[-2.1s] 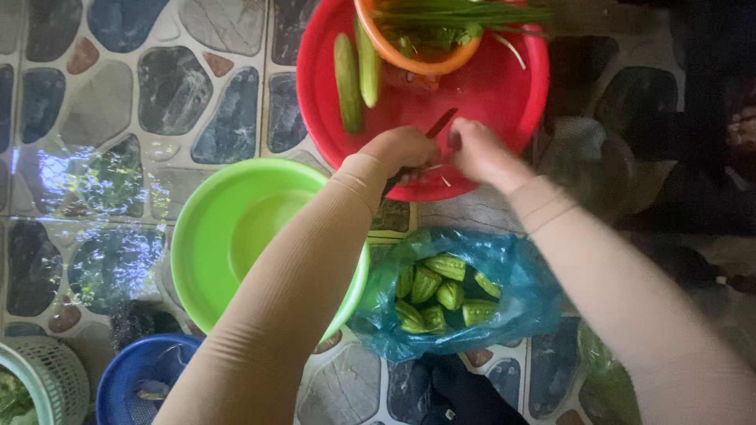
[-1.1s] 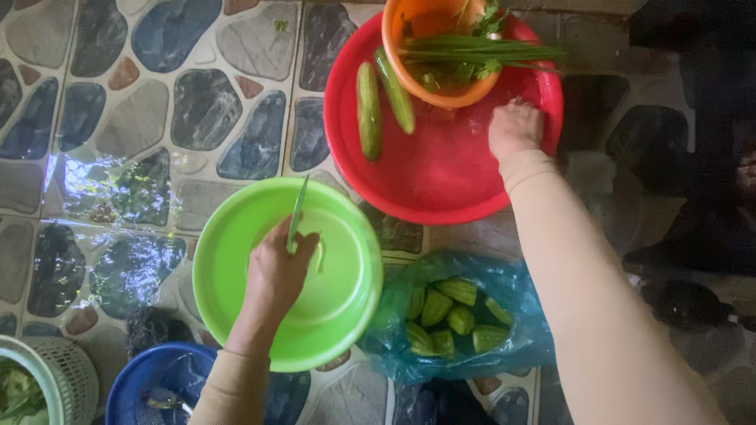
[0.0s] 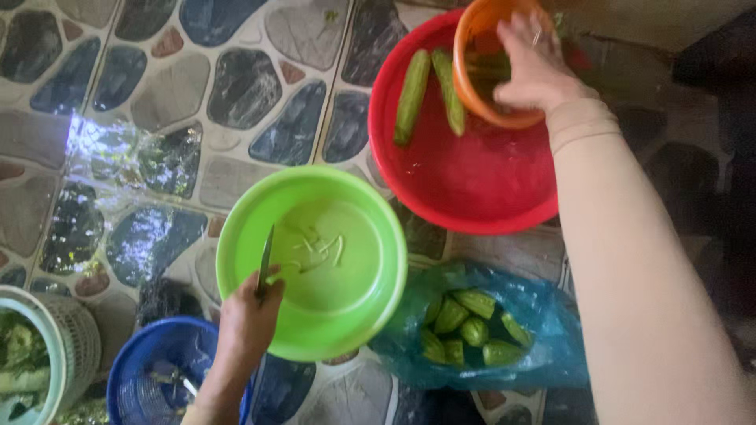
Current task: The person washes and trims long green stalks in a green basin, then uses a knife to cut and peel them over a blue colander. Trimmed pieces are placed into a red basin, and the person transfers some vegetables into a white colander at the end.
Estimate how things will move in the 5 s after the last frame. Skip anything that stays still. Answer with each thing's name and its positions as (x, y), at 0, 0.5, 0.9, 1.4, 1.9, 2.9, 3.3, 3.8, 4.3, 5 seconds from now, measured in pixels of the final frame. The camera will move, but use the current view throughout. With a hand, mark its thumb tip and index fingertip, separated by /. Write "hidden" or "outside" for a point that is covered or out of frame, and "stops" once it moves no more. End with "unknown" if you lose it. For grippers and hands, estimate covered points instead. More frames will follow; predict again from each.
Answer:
black-handled knife: (261, 287) (404, 141) (424, 137) (422, 101) (395, 114) (199, 214) (175, 234) (185, 231) (194, 224) (108, 248)
orange plastic bowl: (508, 61) (495, 120) (487, 143) (462, 104) (439, 130) (287, 176) (265, 196) (275, 197) (280, 198) (103, 149)
bunch of green onions and herbs: (510, 65) (503, 137) (486, 147) (524, 127) (524, 158) (404, 195) (370, 219) (381, 227) (373, 235) (448, 162)
left hand: (282, 282)/(276, 268) (440, 129)/(418, 121) (444, 133)/(431, 130) (432, 108)/(417, 97) (397, 123)/(392, 120) (229, 203)/(236, 207) (206, 227)/(213, 229) (215, 225)/(215, 229) (223, 218)/(215, 225) (108, 205)/(117, 199)
right hand: (501, 91)/(504, 25) (472, 118)/(485, 108) (472, 183)/(483, 128) (503, 111)/(508, 110) (512, 140)/(510, 140) (382, 167)/(377, 168) (358, 191)/(339, 192) (349, 187)/(342, 196) (343, 207)/(342, 209) (424, 127)/(419, 135)

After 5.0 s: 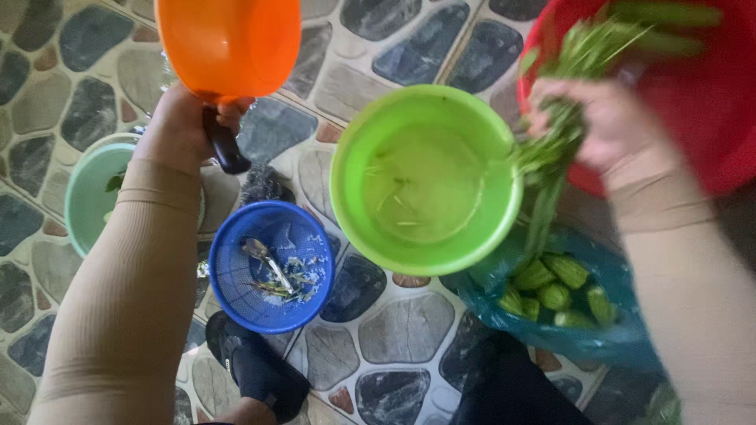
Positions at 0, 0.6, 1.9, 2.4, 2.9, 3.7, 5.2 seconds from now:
black-handled knife: (213, 124) hidden (460, 156) (455, 112) (587, 78) (514, 96) (545, 109)
orange plastic bowl: (229, 29) (595, 39) (504, 122) (500, 131) (628, 103) (636, 98) (622, 123)
bunch of green onions and herbs: (561, 130) (730, 151) (480, 266) (471, 248) (439, 279) (454, 258) (472, 271)
left hand: (222, 84)/(231, 81) (521, 28)/outside (487, 143)/(469, 115) (462, 115)/(444, 76) (608, 58)/(612, 53) (539, 101)/(546, 85) (566, 100)/(572, 75)
right hand: (551, 83)/(541, 91) (717, 107)/(711, 109) (470, 225)/(461, 228) (458, 223)/(453, 218) (436, 210)/(428, 214) (438, 232)/(435, 236) (453, 227)/(449, 230)

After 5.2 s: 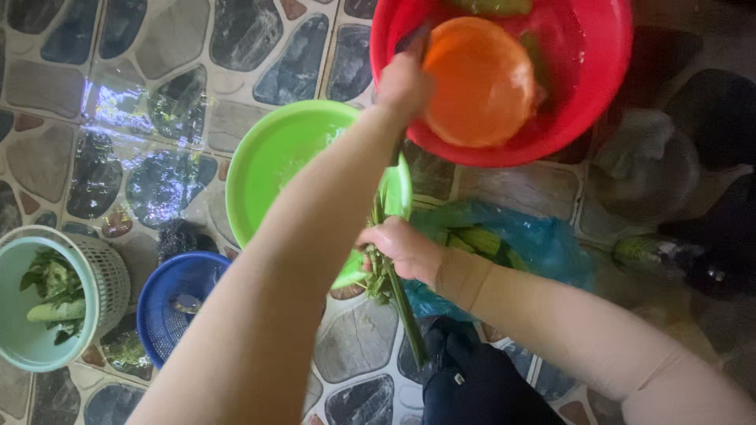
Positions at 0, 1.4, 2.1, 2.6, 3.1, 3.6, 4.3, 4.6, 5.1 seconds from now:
black-handled knife: (408, 89) hidden hidden (75, 407) (112, 342) (144, 285) outside (127, 345) (90, 386)
orange plastic bowl: (476, 83) hidden (222, 275) stops
bunch of green onions and herbs: (387, 272) (460, 207) (382, 263) (355, 283) (330, 294) (344, 300) (322, 325) (271, 355) (73, 298)
teal bowl of vegetable peelings: (41, 301) (109, 366) (134, 294) (87, 306) (118, 376) stops
white plastic colander: (92, 283) (92, 283) (92, 283) (92, 283) (92, 283) (92, 283) (92, 283) (141, 260) (111, 291)
black-handled scissors: hidden hidden hidden (13, 392) (13, 392) (141, 270) (137, 379) (151, 362) (151, 362)
left hand: (422, 75)/(420, 49) (59, 420)/(52, 419) (130, 352)/(118, 353) (49, 389)/(34, 388) outside (148, 275)/(140, 263) (116, 422)/(100, 420) (128, 332)/(129, 331) (92, 386)/(91, 374)
right hand: (355, 234)/(353, 239) (394, 162)/(390, 164) (374, 185)/(371, 192) (347, 216)/(345, 217) (311, 233)/(316, 240) (327, 215)/(325, 213) (281, 284)/(283, 269) (233, 320)/(232, 298) (27, 379)/(5, 369)

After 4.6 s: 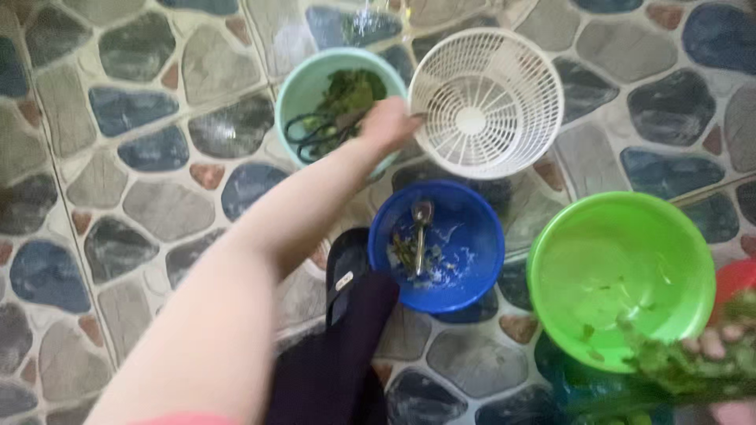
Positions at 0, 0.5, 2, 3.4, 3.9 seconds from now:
black-handled knife: (396, 120) (383, 119) (607, 220) (288, 111) (450, 90)
bunch of green onions and herbs: (685, 368) (532, 104) (657, 292) stops
teal bowl of vegetable peelings: (340, 112) (340, 112) (340, 112) (466, 153) hidden
white plastic colander: (484, 104) (486, 105) (687, 307) (435, 56) (625, 80)
left hand: (419, 121)/(406, 115) (393, 126)/(390, 113) (613, 229)/(621, 215) (315, 105)/(307, 90) (468, 95)/(469, 73)
right hand: (673, 312)/(684, 300) (470, 105)/(470, 77) (750, 373)/outside (489, 150)/(489, 154) (661, 140)/(723, 102)

